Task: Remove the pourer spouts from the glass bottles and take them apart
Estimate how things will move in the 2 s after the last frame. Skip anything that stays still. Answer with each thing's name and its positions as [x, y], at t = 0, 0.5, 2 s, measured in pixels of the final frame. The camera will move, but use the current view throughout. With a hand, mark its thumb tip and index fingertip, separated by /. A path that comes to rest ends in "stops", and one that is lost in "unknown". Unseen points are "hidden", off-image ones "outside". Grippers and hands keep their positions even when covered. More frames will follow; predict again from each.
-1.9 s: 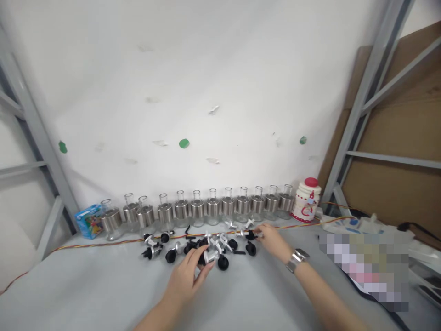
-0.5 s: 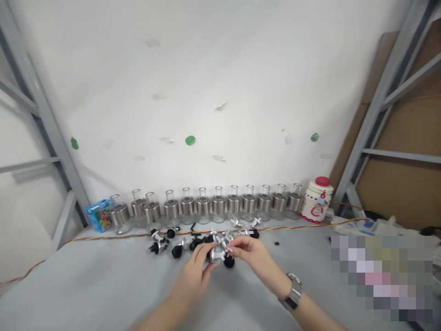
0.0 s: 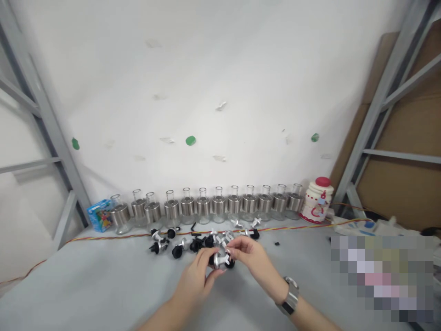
left hand: [218, 269]/[219, 252] [225, 276]/[219, 260] [224, 274]/[219, 261]

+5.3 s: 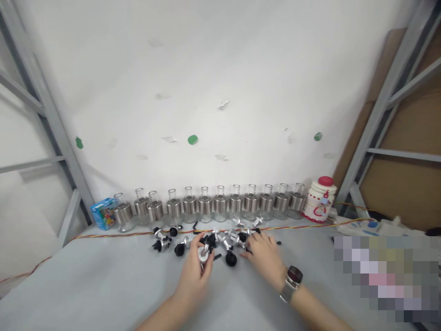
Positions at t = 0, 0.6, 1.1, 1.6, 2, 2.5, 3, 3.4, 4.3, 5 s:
silver pourer spout with black stopper: [203, 254] [206, 256] [217, 268] [217, 275] [213, 266] [220, 272] [219, 270] [219, 273] [220, 277] [219, 273]
black spout lever: hidden [237, 249] [228, 261] [227, 270] [229, 267] [224, 271] [224, 267] [224, 270] [226, 277] [223, 270]
left hand: [212, 252]/[205, 234] [220, 251]/[217, 256] [233, 269]/[228, 275] [234, 278]/[230, 279] [232, 274]/[221, 263] [232, 275]/[232, 272] [226, 269]/[227, 275] [227, 275]/[228, 275] [227, 282]/[227, 283] [226, 275]/[231, 274]
right hand: [245, 248]/[247, 248] [235, 239]/[237, 245] [228, 249]/[232, 255] [227, 260]/[226, 263] [232, 257]/[238, 265] [229, 262]/[233, 272] [230, 254]/[232, 265] [231, 260]/[234, 269] [230, 267]/[236, 278] [229, 259]/[230, 260]

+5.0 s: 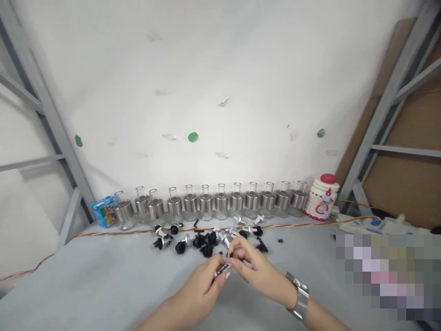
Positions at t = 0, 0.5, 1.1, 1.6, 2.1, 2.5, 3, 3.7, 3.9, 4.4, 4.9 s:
silver pourer spout with black stopper: [220, 271] [224, 274] [197, 266] [159, 235] [166, 239] stops
black rubber stopper: [262, 246] [262, 246] [262, 246] [262, 246] [262, 246] [258, 245] [226, 262] [214, 249] [217, 252] [223, 253] [223, 254]
silver spout top: hidden hidden hidden hidden hidden hidden [244, 235] [253, 230] [247, 231] [236, 240] [230, 246]
black pourer spout with lever: hidden hidden hidden hidden [203, 240] [198, 240] [189, 228] stops
left hand: [228, 273]/[233, 272] [229, 266]/[234, 272] [209, 240]/[199, 263] [171, 226]/[171, 224] [213, 255]/[217, 243] [202, 243]/[205, 237] [228, 254]/[229, 256] [222, 253]/[215, 245] [226, 256]/[216, 257] [230, 262]/[226, 257] [226, 260]/[226, 260]
right hand: [230, 257]/[231, 258] [232, 254]/[237, 276] [233, 246]/[233, 276] [233, 240]/[233, 269] [260, 233]/[259, 232] [254, 249]/[253, 246] [227, 267]/[223, 253] [250, 232]/[250, 226] [250, 227]/[248, 220] [238, 240]/[236, 235] [236, 243]/[236, 242]

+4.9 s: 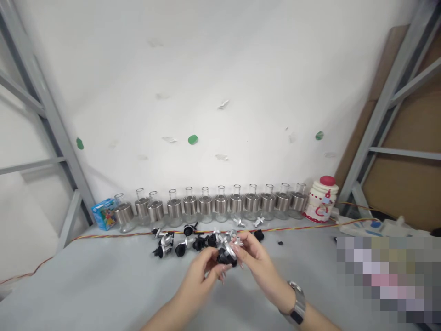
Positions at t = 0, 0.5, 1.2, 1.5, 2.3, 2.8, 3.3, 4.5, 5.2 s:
black rubber stopper: [223, 257] [221, 260] [215, 257] [214, 257] [215, 264] [216, 265] [215, 258] hidden [212, 273]
silver spout top: [230, 248] [230, 258] [222, 258] [220, 257] [221, 265] [221, 267] [220, 258] [215, 263] [216, 272]
left hand: [226, 262]/[226, 263] [221, 268]/[224, 264] [214, 250]/[219, 263] [212, 248]/[216, 263] [216, 254]/[218, 268] [216, 255]/[220, 266] [214, 249]/[218, 264] unknown
right hand: [236, 245]/[236, 245] [237, 253]/[235, 254] [229, 259]/[229, 267] [227, 255]/[229, 272] [225, 266]/[235, 281] [223, 265]/[234, 283] [226, 251]/[227, 270] [222, 263]/[222, 270] [225, 269]/[224, 284]

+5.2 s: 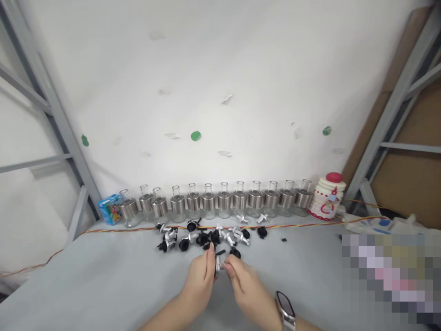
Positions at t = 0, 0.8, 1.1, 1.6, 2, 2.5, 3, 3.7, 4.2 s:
black rubber stopper: [215, 267] [221, 265] [203, 241] [207, 247] [211, 251] [216, 257] [219, 266] stops
silver spout top: [219, 267] [225, 264] [207, 237] [206, 237] [208, 237] [221, 251] [225, 261] stops
left hand: [215, 247]/[215, 269] [229, 273]/[230, 259] [214, 239]/[212, 234] [206, 232]/[209, 235] [207, 232]/[211, 237] [227, 256]/[228, 251] [231, 267]/[232, 263] stops
right hand: [228, 264]/[227, 278] [232, 246]/[236, 265] [248, 231]/[245, 231] [238, 244]/[233, 244] [237, 245]/[233, 245] [242, 231]/[243, 234] [241, 236]/[241, 237] [241, 238]/[241, 238] [233, 244]/[233, 242]

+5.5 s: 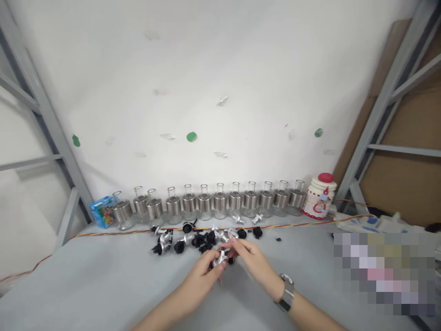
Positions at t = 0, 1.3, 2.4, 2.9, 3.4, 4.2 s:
black rubber stopper: [214, 264] [199, 254] [194, 249] [201, 252] [208, 263] [210, 264]
silver spout top: [220, 259] [201, 249] [198, 244] [203, 246] [210, 255] [215, 258]
black spout lever: [217, 255] [217, 255] [218, 252] [230, 247] [231, 250] [224, 257]
left hand: [225, 264]/[228, 264] [218, 252]/[206, 246] [209, 248]/[201, 245] [216, 246]/[207, 250] [222, 258]/[214, 254] [226, 264]/[220, 258]
right hand: [230, 237]/[221, 247] [222, 256]/[223, 259] [222, 255]/[222, 257] [228, 243]/[226, 230] [231, 239]/[228, 237] [230, 249]/[232, 248]

